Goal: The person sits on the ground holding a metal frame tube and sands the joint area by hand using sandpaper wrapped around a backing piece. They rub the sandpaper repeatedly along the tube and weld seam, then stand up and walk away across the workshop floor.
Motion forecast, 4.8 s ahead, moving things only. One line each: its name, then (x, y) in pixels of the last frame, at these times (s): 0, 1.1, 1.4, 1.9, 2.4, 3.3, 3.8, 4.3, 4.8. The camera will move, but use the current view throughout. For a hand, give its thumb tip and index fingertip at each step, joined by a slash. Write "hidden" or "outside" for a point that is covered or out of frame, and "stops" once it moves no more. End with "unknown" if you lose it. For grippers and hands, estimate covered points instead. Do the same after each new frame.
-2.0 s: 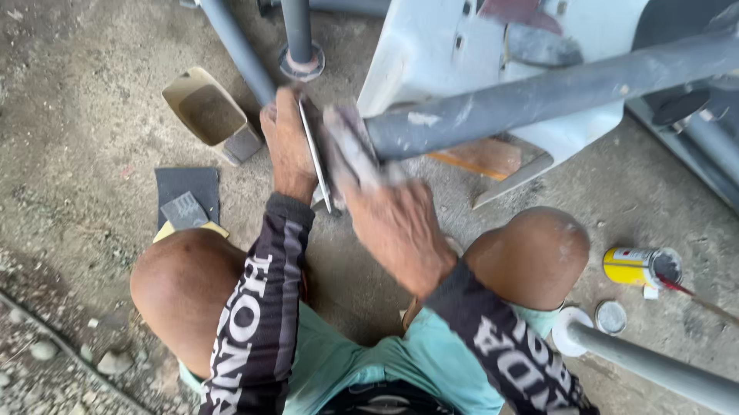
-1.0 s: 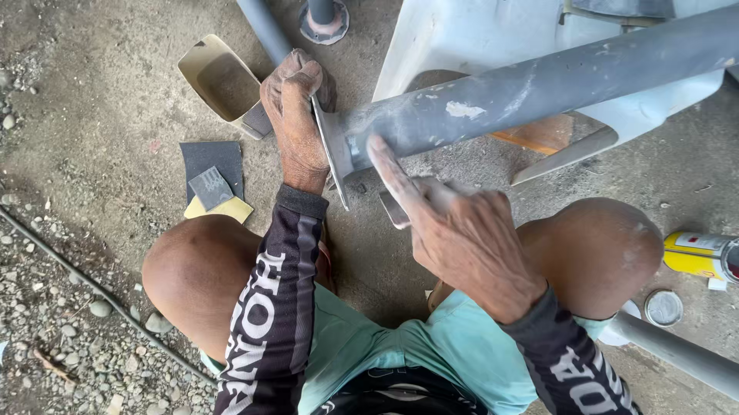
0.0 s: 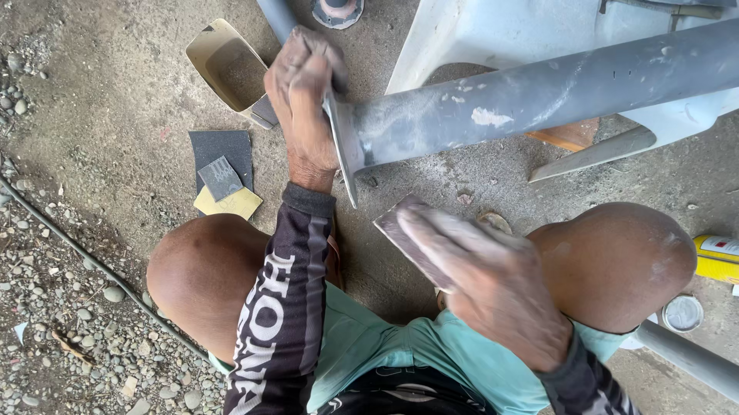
large gray flanged metal tube: (566, 89) (600, 88) (596, 87) (583, 86) (576, 96) (563, 100) (567, 85) stops
maroon sandpaper with backing: (416, 240) (390, 176) (388, 166) (389, 170) (435, 222) (365, 202) (376, 212) (377, 231) (360, 196)
left hand: (315, 68)/(331, 85) (317, 56)/(326, 92) (317, 51)/(325, 91) (314, 56)/(323, 84) (344, 89)/(307, 62) (310, 64)/(309, 95) (301, 50)/(316, 78) (307, 50)/(322, 83) (307, 43)/(317, 84)
right hand: (430, 254)/(403, 211) (399, 200)/(369, 151) (399, 206)/(372, 159) (388, 201)/(364, 161) (432, 246)/(413, 207) (353, 243)/(357, 172) (360, 233)/(368, 194) (368, 251)/(379, 207) (370, 228)/(373, 204)

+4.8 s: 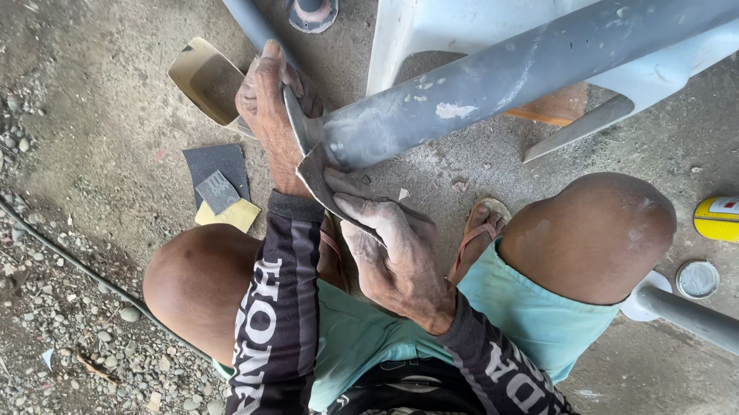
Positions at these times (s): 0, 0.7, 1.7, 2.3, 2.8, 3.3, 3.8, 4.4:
large gray flanged metal tube: (533, 63) (527, 75) (479, 88) (455, 88) (458, 78) (455, 66) (415, 66) (540, 25)
maroon sandpaper with backing: (335, 194) (300, 154) (350, 207) (344, 209) (340, 193) (352, 176) (339, 164) outside
left hand: (269, 50)/(286, 89) (270, 66)/(279, 101) (264, 82)/(288, 108) (258, 114)/(245, 78) (279, 115)/(223, 69) (303, 93)/(266, 62) (243, 130)/(252, 122) (249, 69)/(280, 89)
right hand: (349, 225)/(348, 201) (319, 203)/(308, 142) (363, 224)/(327, 194) (374, 233)/(342, 193) (358, 211)/(321, 175) (374, 203)/(342, 159) (350, 196)/(347, 141) outside

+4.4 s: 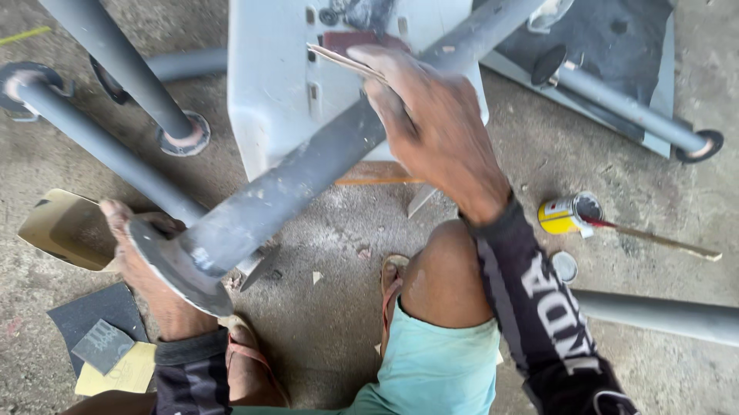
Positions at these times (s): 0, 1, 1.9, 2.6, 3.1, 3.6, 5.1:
large gray flanged metal tube: (364, 127) (362, 107) (365, 121) (346, 144) (360, 121) (317, 148) (384, 92)
maroon sandpaper with backing: (349, 63) (296, 56) stops
black sandpaper with backing: (367, 12) outside outside (302, 262) (216, 272) (240, 221) (217, 236)
left hand: (110, 216)/(152, 222) (124, 226)/(184, 243) (128, 214)/(192, 234) (139, 209)/(153, 205) (192, 214)/(163, 196) (182, 177)/(200, 179) (156, 173)/(188, 197)
right hand: (372, 86)/(362, 49) outside outside (320, 278)/(305, 248) (231, 292)/(214, 257) (259, 243)/(274, 246) (240, 250)/(241, 232)

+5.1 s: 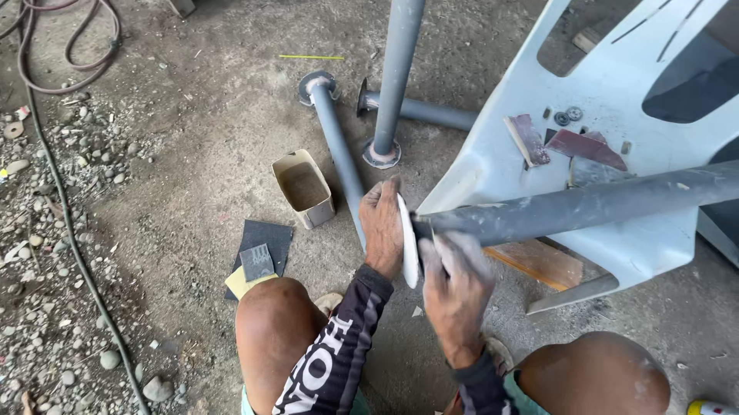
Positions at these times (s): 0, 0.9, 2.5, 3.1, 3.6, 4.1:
large gray flanged metal tube: (612, 202) (591, 202) (623, 194) stops
black sandpaper with backing: (430, 240) (592, 118) (540, 92) stops
left hand: (394, 179)/(400, 204) (384, 167)/(404, 178) outside unknown
right hand: (428, 259)/(436, 247) (578, 125)/(608, 96) unknown

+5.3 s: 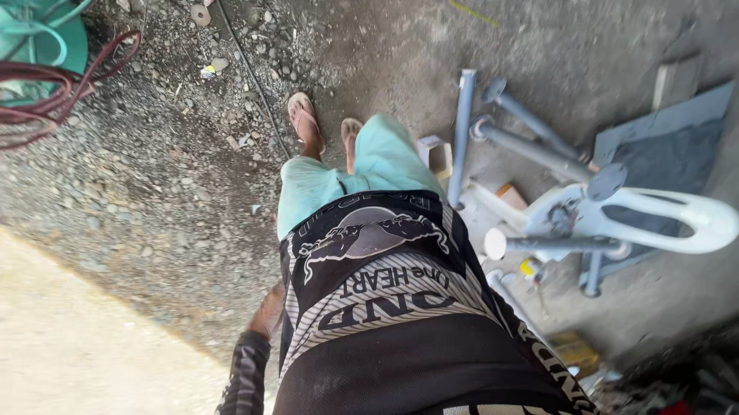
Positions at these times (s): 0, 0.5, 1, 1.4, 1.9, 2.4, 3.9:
left hand: (294, 266)/(302, 260) (322, 164)/(314, 158) (562, 40)/(535, 42) outside outside outside outside
right hand: (459, 269)/(458, 270) (471, 219)/(462, 223) (595, 91)/(573, 101) (682, 12)/(641, 41) outside/(675, 12) outside outside

